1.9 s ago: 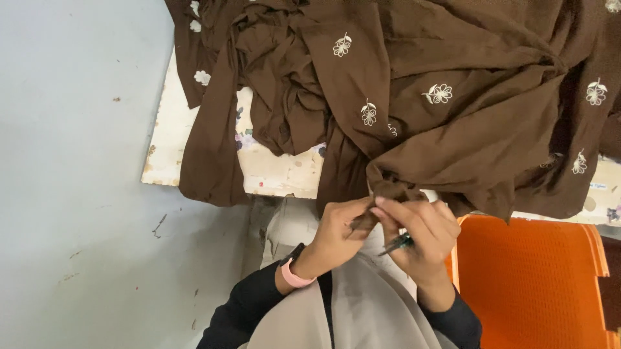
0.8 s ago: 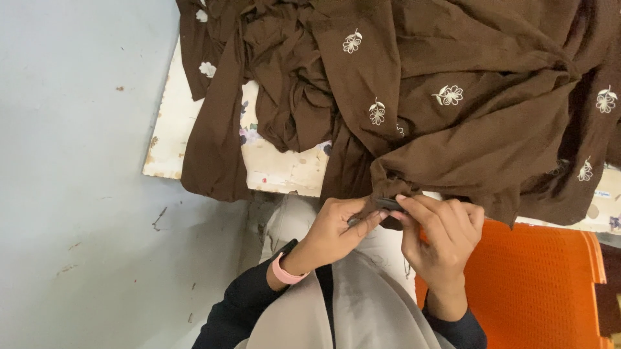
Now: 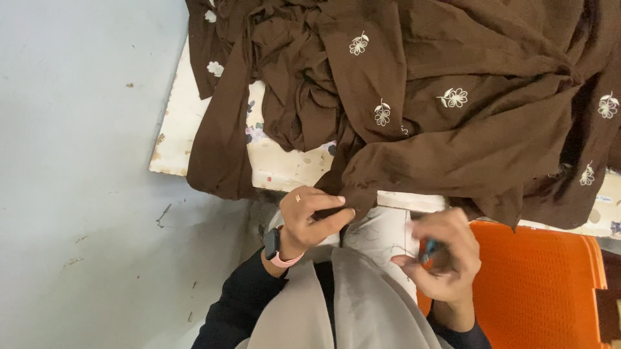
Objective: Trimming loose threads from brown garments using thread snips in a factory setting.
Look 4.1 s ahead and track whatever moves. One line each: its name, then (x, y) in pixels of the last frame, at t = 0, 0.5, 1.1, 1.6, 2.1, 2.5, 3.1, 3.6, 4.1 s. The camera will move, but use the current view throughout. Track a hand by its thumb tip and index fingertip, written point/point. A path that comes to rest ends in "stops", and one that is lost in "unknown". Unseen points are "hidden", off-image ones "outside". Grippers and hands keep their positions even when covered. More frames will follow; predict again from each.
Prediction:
teal and black thread snips: (428, 249) (405, 207) (407, 207) (422, 216) (415, 246) (428, 250) (437, 227) (413, 243) (430, 234)
left hand: (347, 203)/(354, 215) (353, 212)/(358, 219) (356, 212)/(359, 216) (380, 247)/(375, 238) (393, 220)/(393, 204) (388, 212)/(387, 191) (391, 222)/(384, 189) (390, 224)/(388, 209) (376, 204)/(375, 178)
right hand: (395, 251)/(409, 229) (390, 211)/(401, 198) (383, 214)/(403, 182) (394, 205)/(408, 191) (387, 216)/(397, 210) (395, 221)/(400, 216) (406, 204)/(420, 197) (397, 209)/(400, 211) (398, 212)/(418, 198)

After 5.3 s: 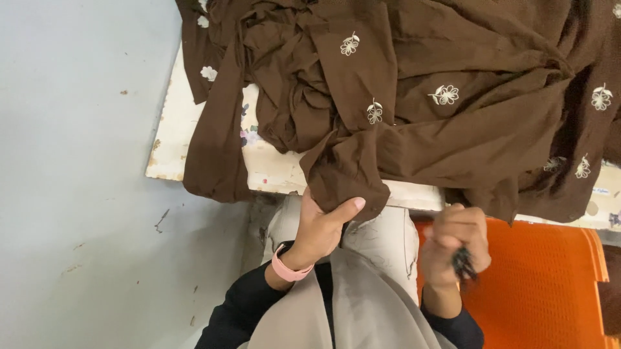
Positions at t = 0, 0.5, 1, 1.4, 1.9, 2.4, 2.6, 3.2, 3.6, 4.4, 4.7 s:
teal and black thread snips: (463, 264) (426, 257) (398, 206) (404, 234) (402, 239) (424, 257) (435, 265) (389, 228) (419, 247) (400, 209) (395, 230)
left hand: (361, 199)/(350, 168) (359, 193)/(347, 162) (358, 199)/(347, 168) (359, 203)/(349, 173) (369, 211)/(361, 182) (366, 200)/(359, 179) (357, 194)/(347, 175) (379, 218)/(384, 208) (360, 191)/(357, 181) (368, 204)/(362, 192) (375, 213)/(379, 201)
right hand: (441, 226)/(430, 232) (406, 227)/(403, 232) (387, 208)/(398, 197) (376, 217)/(386, 208) (383, 211)/(387, 210) (397, 251)/(395, 261) (397, 258)/(406, 252) (402, 216)/(387, 208) (396, 232)/(403, 234) (390, 207)/(398, 201) (393, 205)/(388, 203)

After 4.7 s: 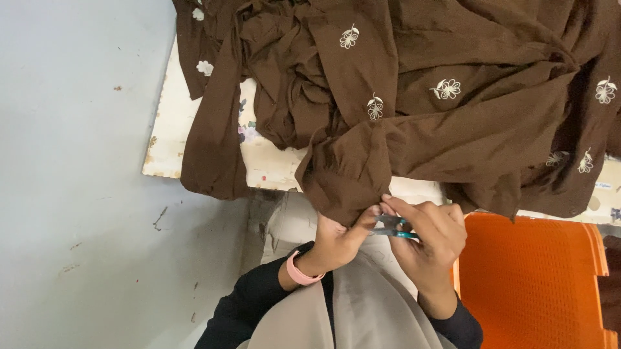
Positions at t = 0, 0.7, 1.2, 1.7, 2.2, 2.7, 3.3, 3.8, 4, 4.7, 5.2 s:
teal and black thread snips: (396, 228) (444, 233) (390, 249) (398, 212) (417, 214) (417, 216) (405, 212) (410, 218) (419, 247) (400, 216) (411, 237)
left hand: (376, 210)/(380, 199) (367, 208)/(365, 209) (364, 205)/(362, 202) (353, 189)/(349, 157) (352, 189)/(347, 159) (359, 195)/(349, 182) (358, 201)/(350, 171) (366, 210)/(359, 184) (357, 203)/(348, 182) (358, 211)/(350, 186) (363, 219)/(346, 179)
right hand: (395, 202)/(389, 200) (434, 214)/(432, 215) (388, 219)/(378, 218) (386, 216)/(399, 203) (395, 217)/(408, 198) (399, 221)/(413, 203) (390, 210)/(400, 203) (386, 204)/(386, 208) (400, 225)/(399, 230) (384, 213)/(391, 209) (394, 212)/(384, 221)

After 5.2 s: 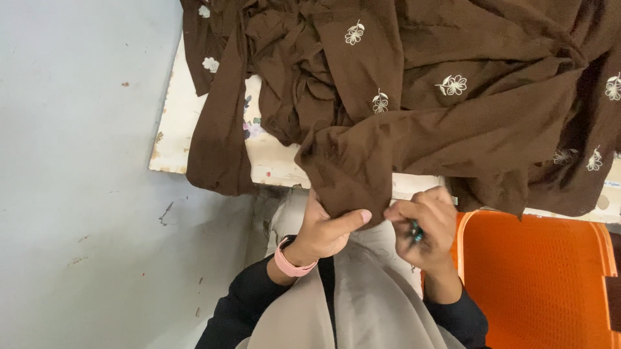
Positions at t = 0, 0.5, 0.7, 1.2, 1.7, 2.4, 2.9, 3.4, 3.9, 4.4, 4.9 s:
teal and black thread snips: (415, 233) (405, 263) (415, 248) (381, 209) (400, 188) (332, 212) (411, 209) (425, 199) (465, 247) (468, 238) (424, 186)
brown garment with white embroidered flowers: (471, 106) (469, 100) (466, 100) (467, 102) (466, 100) (464, 105) (475, 104) (481, 104) stops
left hand: (368, 215)/(351, 175) (337, 184)/(314, 174) (304, 164)/(251, 121) (333, 188)/(303, 141) (253, 158)/(254, 147) (281, 160)/(284, 154) (339, 181)/(348, 176) (393, 202)/(394, 190) (393, 200)/(400, 186) (390, 201)/(391, 170) (395, 216)/(400, 179)
right hand: (399, 208)/(389, 217) (379, 262)/(384, 267) (390, 259)/(391, 235) (371, 210)/(379, 198) (377, 191)/(400, 174) (306, 212)/(308, 203) (378, 191)/(395, 183) (401, 190)/(414, 172) (435, 225)/(430, 222) (428, 220)/(447, 207) (426, 185)/(435, 179)

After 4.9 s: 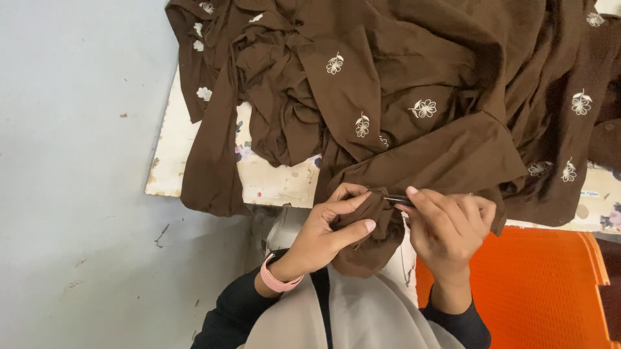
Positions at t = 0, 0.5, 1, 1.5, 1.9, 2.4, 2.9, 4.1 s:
teal and black thread snips: (400, 200) (397, 200) (396, 205) (413, 213) (406, 214) (406, 214) (405, 214) (396, 227)
left hand: (375, 228)/(379, 194) (376, 229)/(379, 195) (373, 232)/(379, 202) (354, 207)/(367, 210) (356, 208)/(371, 210) (357, 208)/(371, 211) (355, 207)/(372, 203) (332, 231)/(334, 197)
right hand: (402, 198)/(409, 192) (405, 198)/(405, 193) (408, 198)/(404, 197) (400, 215)/(404, 204) (392, 215)/(399, 207) (393, 215)/(399, 210) (396, 209)/(404, 206) (363, 229)/(376, 195)

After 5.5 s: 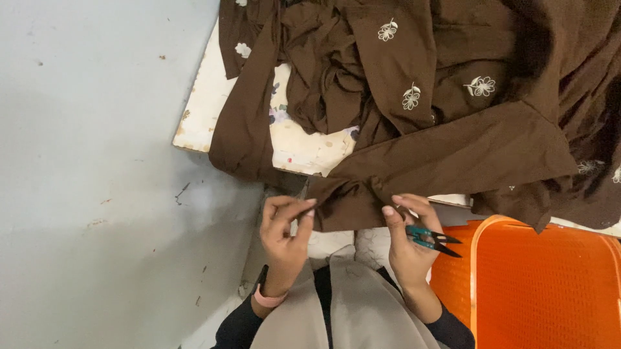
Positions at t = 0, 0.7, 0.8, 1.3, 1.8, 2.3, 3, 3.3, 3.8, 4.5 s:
teal and black thread snips: (430, 239) (392, 260) (385, 257) (379, 268) (378, 270) (370, 270) (371, 284) (373, 283) (405, 289) (413, 259)
left hand: (310, 213)/(311, 203) (368, 231)/(365, 230) (368, 231)/(365, 232) (362, 242)/(349, 234) (349, 241)/(364, 232) (355, 242)/(369, 234) (351, 235)/(356, 225) (364, 238)/(365, 217) (354, 219)/(355, 190) (364, 224)/(349, 212)
right hand: (389, 209)/(397, 205) (382, 229)/(377, 225) (384, 227)/(375, 224) (382, 238)/(372, 231) (376, 241)/(369, 239) (385, 238)/(370, 240) (377, 245)/(375, 248) (364, 247)/(371, 245) (391, 258)/(388, 262) (391, 235)/(393, 230)

